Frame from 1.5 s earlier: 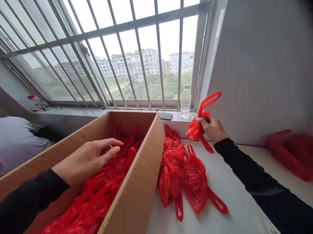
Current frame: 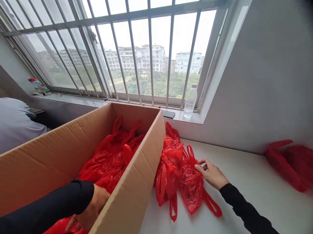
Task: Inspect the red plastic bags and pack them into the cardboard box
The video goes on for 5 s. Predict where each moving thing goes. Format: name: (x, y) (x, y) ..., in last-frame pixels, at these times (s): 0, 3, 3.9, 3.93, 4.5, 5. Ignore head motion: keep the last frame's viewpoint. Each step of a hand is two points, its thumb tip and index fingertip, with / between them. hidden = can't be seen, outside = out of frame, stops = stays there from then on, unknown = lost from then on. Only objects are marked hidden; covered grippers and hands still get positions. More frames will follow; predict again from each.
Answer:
knotted red plastic bag: (192, 182) (178, 119) (109, 134) (110, 135) (120, 141) (122, 135)
right hand: (196, 165)/(199, 167) (183, 106)/(185, 109) (190, 152)/(188, 150) (190, 153)/(188, 151) (180, 157)/(178, 157) (173, 139)/(176, 143)

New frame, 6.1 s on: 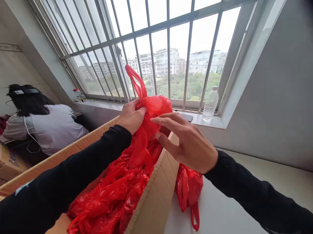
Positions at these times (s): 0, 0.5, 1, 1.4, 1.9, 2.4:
knotted red plastic bag: (153, 116) (153, 145) (155, 143) hidden hidden hidden
knotted red plastic bag: (189, 182) (189, 182) (189, 182) (194, 174) (218, 151) (181, 120)
left hand: (152, 108)/(154, 106) (153, 137)/(151, 130) (158, 136)/(157, 133) (177, 133)/(177, 128) unknown
right hand: (163, 134)/(152, 124) (213, 146)/(210, 142) (191, 166)/(191, 160) (199, 170)/(197, 159) (221, 146)/(219, 134) (220, 146)/(224, 111)

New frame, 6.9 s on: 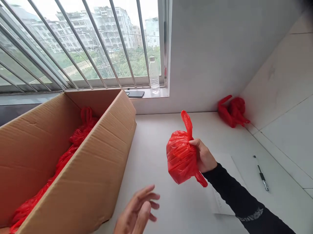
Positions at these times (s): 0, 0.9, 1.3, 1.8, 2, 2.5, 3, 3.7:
knotted red plastic bag: (182, 157) (179, 168) (178, 170) (181, 177) (182, 179) (179, 172) (178, 173) (175, 168)
left hand: (156, 193)/(155, 180) (172, 167)/(169, 161) (170, 169)/(166, 163) (173, 170)/(170, 164) (173, 170)/(172, 164) (178, 173)/(175, 166) (175, 171)/(172, 165) (177, 176)/(170, 165)
right hand: (189, 141)/(190, 147) (187, 172)/(182, 161) (185, 175)/(181, 169) (183, 167)/(180, 166) (182, 165)/(179, 166) (183, 166)/(180, 162) (182, 169)/(179, 162) (185, 171)/(180, 166)

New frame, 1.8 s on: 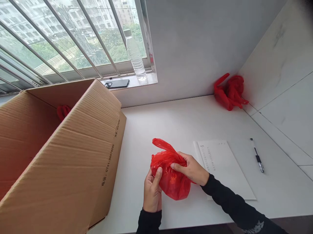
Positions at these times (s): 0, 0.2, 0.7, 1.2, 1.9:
knotted red plastic bag: (171, 174) (173, 176) (169, 169) (168, 170) (165, 165)
left hand: (162, 168)/(161, 160) (162, 168)/(162, 160) (167, 171)/(165, 161) (164, 169)/(162, 161) (167, 174)/(161, 160)

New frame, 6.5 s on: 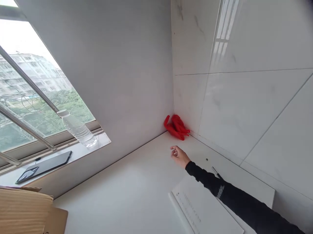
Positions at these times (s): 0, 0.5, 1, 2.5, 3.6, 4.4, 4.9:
knotted red plastic bag: (173, 131) (173, 131) (163, 173) outside outside outside outside
right hand: (173, 155)/(170, 150) (171, 140)/(172, 138) (170, 167)/(166, 169) outside outside outside outside

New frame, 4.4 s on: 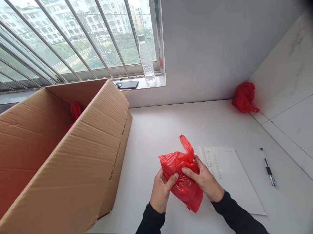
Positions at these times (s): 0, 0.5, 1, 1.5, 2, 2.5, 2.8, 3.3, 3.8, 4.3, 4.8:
knotted red plastic bag: (182, 178) (183, 183) (182, 182) (182, 182) (178, 181) (179, 176) (178, 175) (178, 173) (178, 172) (187, 171) (173, 174)
left hand: (178, 173)/(178, 165) (173, 169)/(175, 163) (174, 170)/(176, 163) (166, 166)/(174, 162) (166, 169)/(169, 161) (176, 176)/(176, 166) (175, 173)/(175, 167) (181, 180)/(177, 164) (176, 176)/(174, 164) (172, 174)/(163, 163) (162, 168)/(168, 163)
right hand: (186, 166)/(184, 158) (186, 169)/(183, 164) (185, 170)/(183, 166) (184, 171)/(183, 169) (185, 168)/(183, 168) (185, 168)/(183, 164) (185, 171)/(181, 163) (188, 175)/(182, 161) (187, 174)/(182, 161) (185, 173)/(183, 161) (187, 174)/(182, 166)

